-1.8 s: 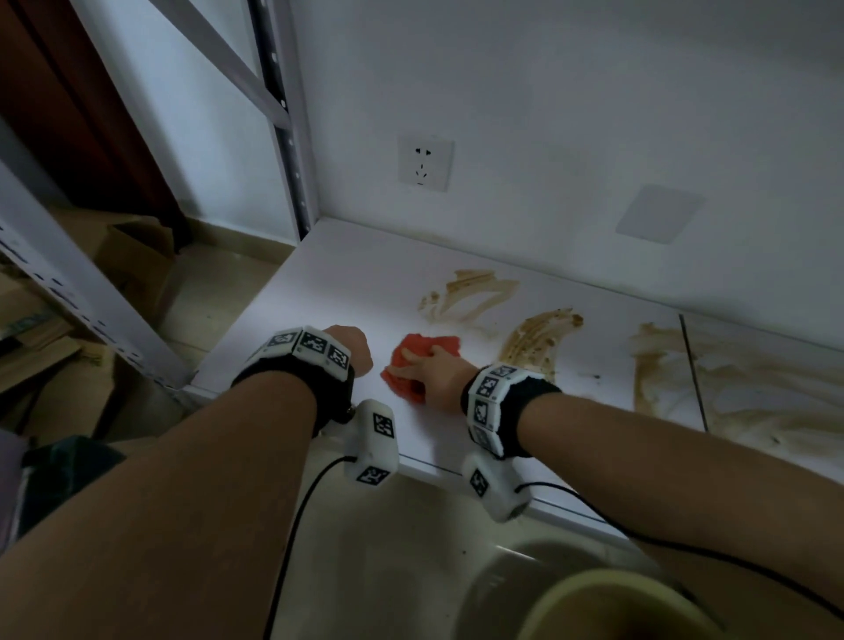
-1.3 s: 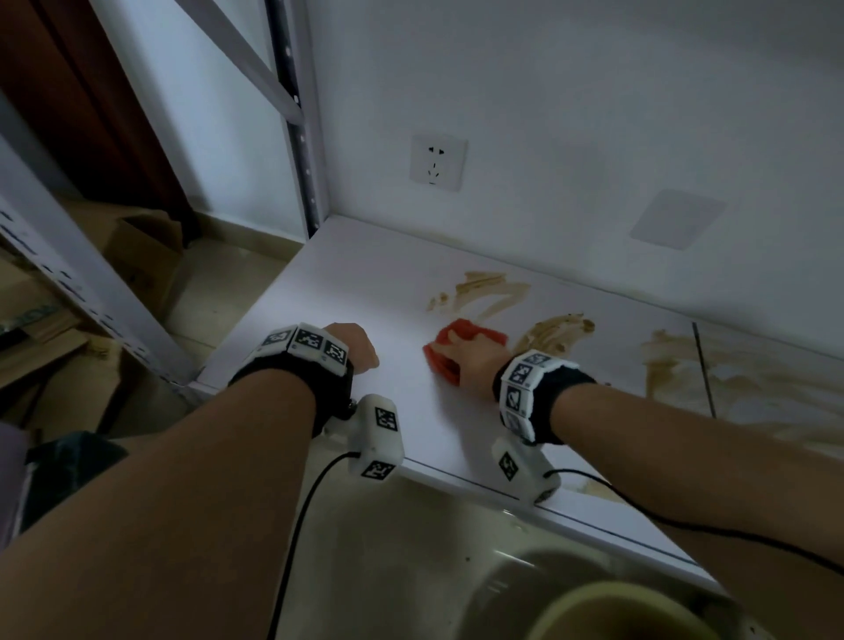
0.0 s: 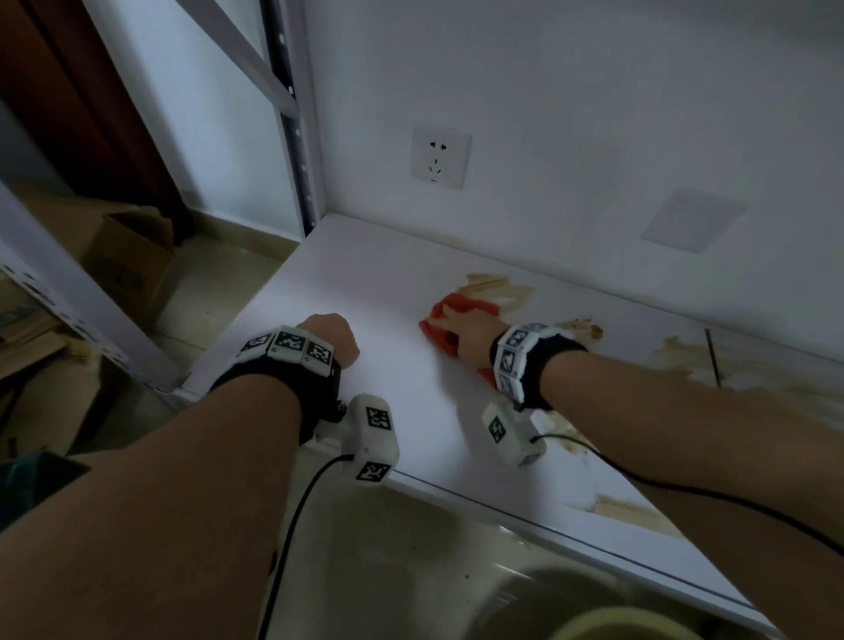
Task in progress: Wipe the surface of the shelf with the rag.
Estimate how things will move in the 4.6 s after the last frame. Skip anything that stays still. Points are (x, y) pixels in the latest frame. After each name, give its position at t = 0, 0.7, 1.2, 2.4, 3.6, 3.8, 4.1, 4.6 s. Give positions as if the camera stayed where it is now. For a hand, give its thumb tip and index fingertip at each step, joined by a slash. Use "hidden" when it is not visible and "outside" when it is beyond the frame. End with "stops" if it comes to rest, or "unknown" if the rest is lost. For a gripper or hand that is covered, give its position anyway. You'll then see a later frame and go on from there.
orange-red rag: (455, 323) (459, 321) (445, 296) (429, 314) (493, 284) (462, 301) (453, 284) (459, 314)
left hand: (341, 343)/(341, 354) (344, 341)/(345, 351) (356, 333)/(361, 346) (361, 328)/(363, 327) (368, 320)/(370, 331) (368, 321)/(369, 333) (369, 326)/(364, 337) (371, 324)/(374, 334)
right hand: (445, 334)/(435, 312) (430, 330)/(431, 319) (429, 305)/(422, 293) (423, 329)/(401, 309) (480, 297)/(468, 271) (451, 316)/(436, 300) (440, 297)/(426, 280) (447, 325)/(433, 310)

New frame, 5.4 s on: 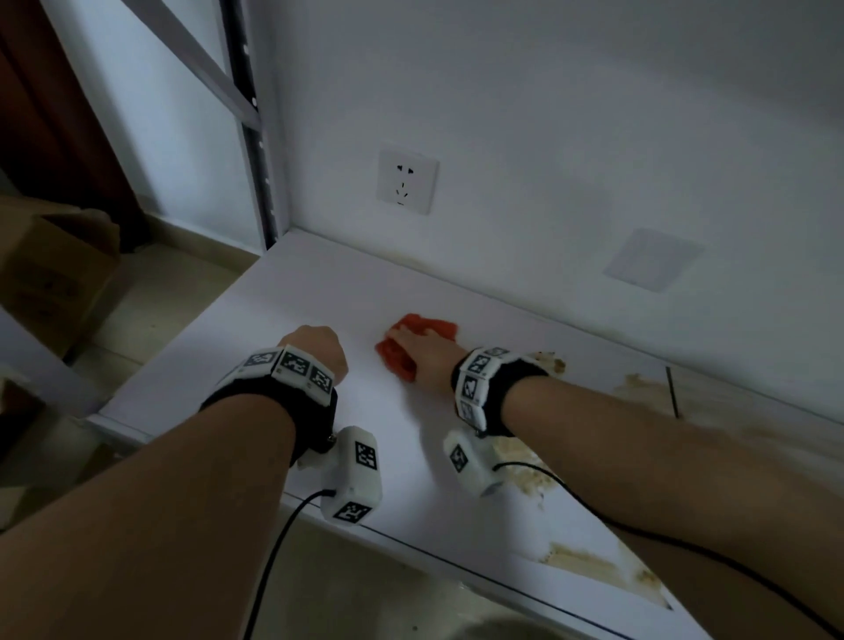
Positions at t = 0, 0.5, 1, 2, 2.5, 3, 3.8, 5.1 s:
orange-red rag: (411, 343) (463, 341) (461, 349) (458, 341) (386, 343) (426, 293) (457, 306) (414, 484)
left hand: (323, 357)/(321, 375) (321, 360)/(322, 369) (324, 371)/(328, 367) (342, 378)/(347, 377) (319, 366)/(325, 363) (319, 354)/(314, 365) (313, 358)/(318, 358) (378, 497)/(371, 485)
right hand: (402, 362)/(394, 334) (447, 348)/(445, 325) (451, 353)/(441, 336) (448, 355)/(433, 326) (386, 372)/(372, 336) (409, 302)/(412, 288) (439, 310)/(442, 299) (410, 546)/(379, 476)

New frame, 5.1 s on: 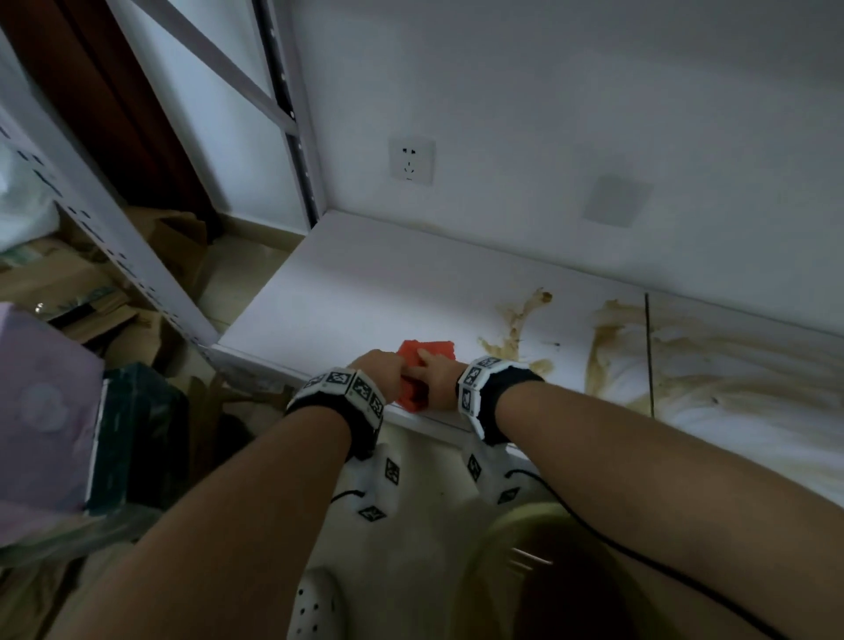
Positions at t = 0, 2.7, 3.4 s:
orange-red rag: (422, 369) (538, 418) (575, 438)
left hand: (398, 376)/(395, 375) (544, 430)/(553, 407) (573, 447)/(595, 425)
right hand: (420, 403)/(399, 367) (623, 431)/(608, 420) (662, 441)/(645, 430)

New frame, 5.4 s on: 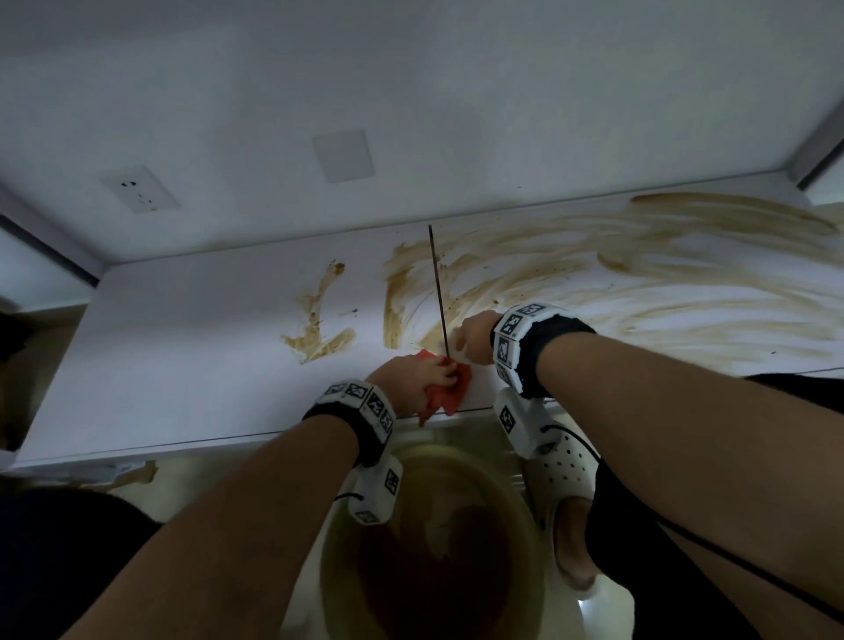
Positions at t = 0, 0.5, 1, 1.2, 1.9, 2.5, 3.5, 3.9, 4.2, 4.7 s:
orange-red rag: (442, 385) (370, 380) (373, 383) (355, 388) (347, 379) (332, 397) (291, 378) (318, 379) (291, 373) (314, 373)
left hand: (442, 393)/(462, 371) (353, 387)/(373, 360) (363, 381)/(368, 351) (292, 383)/(293, 367) (222, 427)/(231, 400) (225, 428)/(234, 402) (222, 424)/(236, 400) (223, 420)/(239, 401) (226, 420)/(238, 408) (225, 413)/(232, 417)

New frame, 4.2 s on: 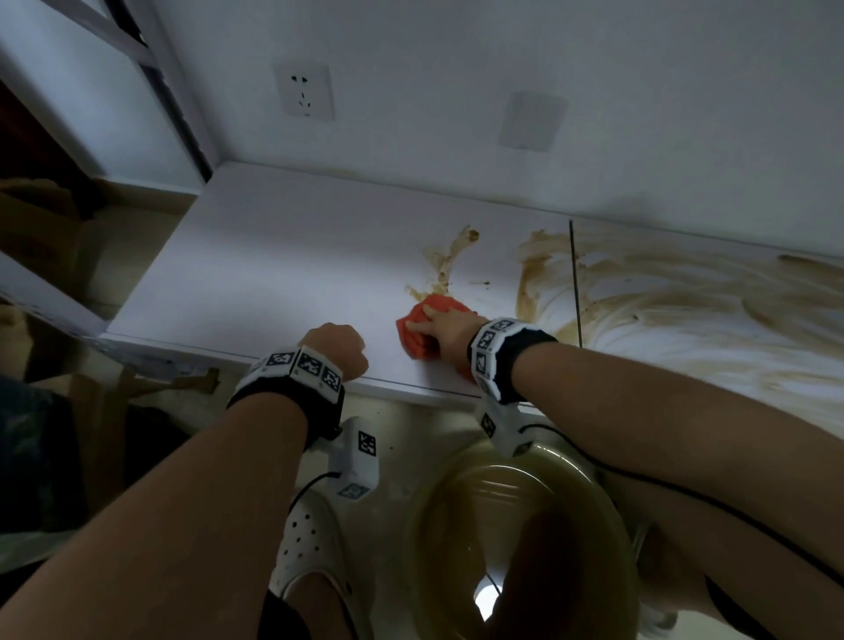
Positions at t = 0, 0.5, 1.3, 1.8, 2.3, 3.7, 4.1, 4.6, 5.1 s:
orange-red rag: (431, 327) (454, 334) (449, 317) (480, 315) (484, 306) (446, 311) (413, 289) (397, 302) (424, 277)
left hand: (353, 356)/(356, 346) (353, 347)/(353, 355) (352, 343)/(348, 358) (348, 337)/(346, 352) (355, 330)/(340, 337) (352, 322)/(353, 323) (323, 307)/(335, 303) (318, 306)/(322, 302) (316, 307)/(320, 317)
right hand: (439, 352)/(410, 321) (432, 345)/(441, 335) (429, 329)/(438, 328) (476, 352)/(458, 329) (486, 361)/(471, 315) (441, 333)/(429, 312) (413, 304)/(392, 279) (400, 316)/(371, 294) (415, 304)/(409, 280)

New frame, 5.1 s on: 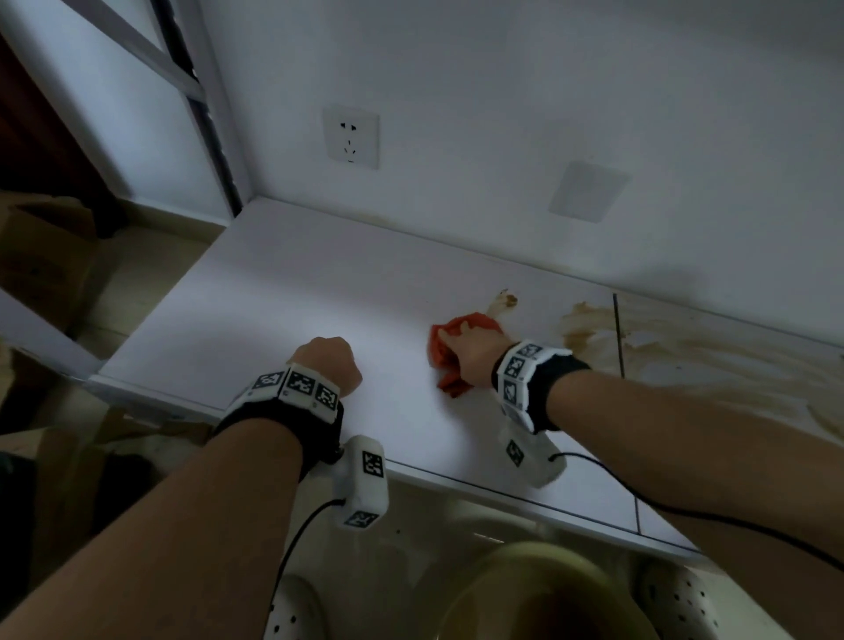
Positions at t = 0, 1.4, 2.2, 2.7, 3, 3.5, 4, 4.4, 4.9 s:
orange-red rag: (459, 347) (496, 340) (493, 340) (445, 323) (439, 338) (443, 284) (418, 312) (462, 300) (430, 304)
left hand: (336, 370)/(338, 381) (347, 364)/(349, 373) (347, 364)/(347, 374) (353, 347)/(352, 354) (359, 331)/(355, 338) (363, 331)/(359, 336) (368, 328)/(364, 331) (369, 329)/(366, 338) (373, 330)/(369, 337)
right hand: (447, 378)/(441, 347) (473, 374)/(478, 346) (470, 382)/(476, 336) (439, 347)/(430, 326) (436, 357)/(423, 334) (442, 316)/(426, 277) (408, 305)/(398, 298) (454, 325)/(448, 296) (424, 317)/(409, 291)

